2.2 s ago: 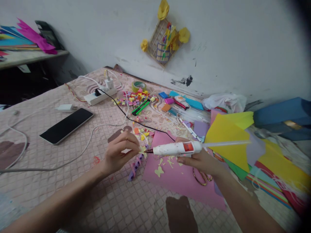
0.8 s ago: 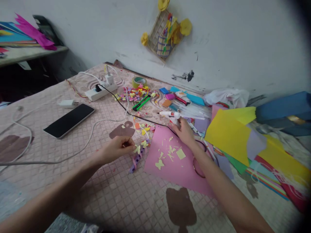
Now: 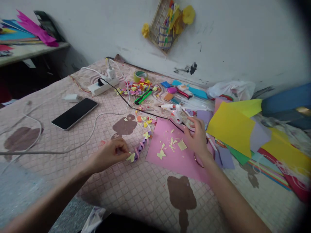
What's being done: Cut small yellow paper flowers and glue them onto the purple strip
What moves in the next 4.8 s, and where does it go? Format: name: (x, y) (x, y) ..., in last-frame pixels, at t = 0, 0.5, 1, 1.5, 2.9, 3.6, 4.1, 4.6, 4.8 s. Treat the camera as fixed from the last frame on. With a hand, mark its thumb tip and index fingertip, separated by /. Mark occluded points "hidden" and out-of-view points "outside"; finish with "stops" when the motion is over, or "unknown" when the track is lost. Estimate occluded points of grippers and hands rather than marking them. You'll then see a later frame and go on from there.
small yellow paper flower: (161, 155) (161, 155) (161, 155) hidden (160, 155) (160, 149) (161, 144) (154, 137) (151, 136)
left hand: (129, 154)/(127, 157) (130, 156)/(128, 161) (130, 156)/(128, 159) (132, 158)/(129, 159) (134, 152)/(133, 145) (155, 151)/(159, 151) (155, 146)/(157, 150) (148, 136)/(148, 137) (143, 135)/(145, 135)
right hand: (186, 127)/(187, 117) (184, 140)/(180, 130) (166, 153)/(161, 147) (145, 162)/(138, 157) (164, 155)/(164, 155) (165, 151)/(164, 154) (167, 142)/(166, 144) (171, 115)/(173, 114) (172, 111)/(173, 110)

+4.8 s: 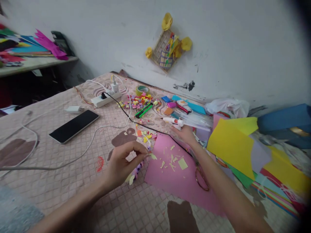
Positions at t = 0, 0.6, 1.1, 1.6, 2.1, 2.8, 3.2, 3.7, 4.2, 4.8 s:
white hot glue gun: (175, 122) (189, 153) (186, 157) (187, 159) (182, 125) (172, 125) (164, 135) stops
small yellow paper flower: (153, 156) (148, 167) (147, 169) (147, 170) (144, 157) (130, 176) (130, 179) stops
left hand: (144, 155)/(146, 156) (140, 163)/(143, 166) (141, 166)/(143, 168) (140, 167)/(143, 169) (136, 159)/(137, 160) (126, 173)/(124, 177) (127, 179)/(123, 185) (126, 177)/(124, 183) stops
right hand: (172, 127)/(173, 125) (185, 165)/(185, 160) (183, 169)/(184, 164) (181, 169)/(185, 164) (177, 132)/(176, 132) (175, 133)/(176, 126) (174, 136)/(175, 130) (155, 179)/(148, 177) (138, 198)/(130, 187) (137, 199)/(130, 186)

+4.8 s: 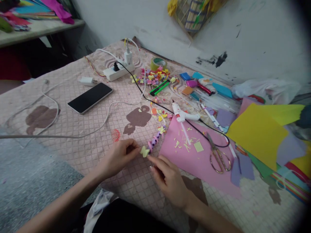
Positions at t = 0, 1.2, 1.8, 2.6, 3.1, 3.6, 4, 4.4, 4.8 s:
left hand: (141, 149)/(139, 154) (141, 150)/(139, 155) (141, 151)/(139, 155) (142, 152)/(139, 156) (142, 153)/(139, 156) (143, 153)/(139, 157) (143, 155)/(141, 157) stops
right hand: (153, 169)/(146, 158) (151, 169)/(145, 156) (151, 169)/(144, 156) (157, 163)/(150, 159) (153, 160)/(150, 158) stops

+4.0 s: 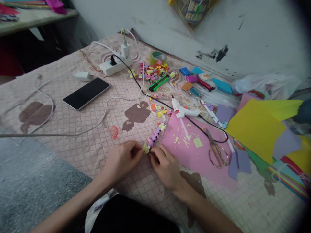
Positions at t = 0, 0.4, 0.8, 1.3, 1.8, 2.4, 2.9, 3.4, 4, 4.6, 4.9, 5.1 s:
right hand: (152, 154)/(150, 155) (151, 154)/(150, 154) (152, 154)/(150, 154) (151, 153)/(150, 152) (150, 153)/(149, 153) (151, 153)/(149, 153) (148, 154)/(148, 141) (147, 153)/(146, 143) (148, 154)/(147, 142) (151, 154)/(150, 152) stops

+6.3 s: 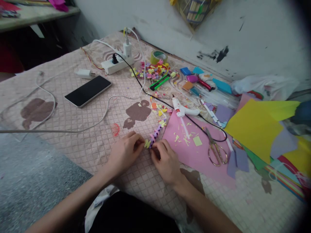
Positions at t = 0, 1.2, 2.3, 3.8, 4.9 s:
left hand: (142, 144)/(144, 144) (164, 153)/(158, 164) (224, 152)/(217, 156) (210, 147)/(204, 154) (212, 156)/(206, 159)
right hand: (153, 150)/(152, 149) (176, 159)/(175, 163) (222, 155)/(221, 151) (216, 159)/(208, 152) (209, 155)/(211, 154)

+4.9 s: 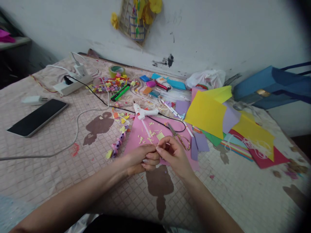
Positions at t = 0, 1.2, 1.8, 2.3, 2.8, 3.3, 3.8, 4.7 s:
small yellow paper square: (160, 136) (160, 136) (161, 137) (161, 137) (161, 145) (159, 145) (154, 143) (152, 148)
gold-handled scissors: (177, 136) (177, 136) (177, 136) (177, 136) (177, 136) (176, 140) (183, 143) (173, 146)
left hand: (161, 148)/(156, 153) (160, 146)/(157, 153) (162, 147)/(152, 152) (156, 141)/(155, 138) (160, 146)/(158, 144) (159, 144)/(155, 148) (154, 143)/(149, 146) (154, 152)/(149, 154)
right hand: (158, 148)/(160, 147) (157, 154)/(160, 147) (164, 140)/(166, 140) (159, 141)/(162, 143) (163, 147)/(164, 151) (176, 138)/(179, 139) (180, 144)/(182, 143) (163, 151)/(164, 155)

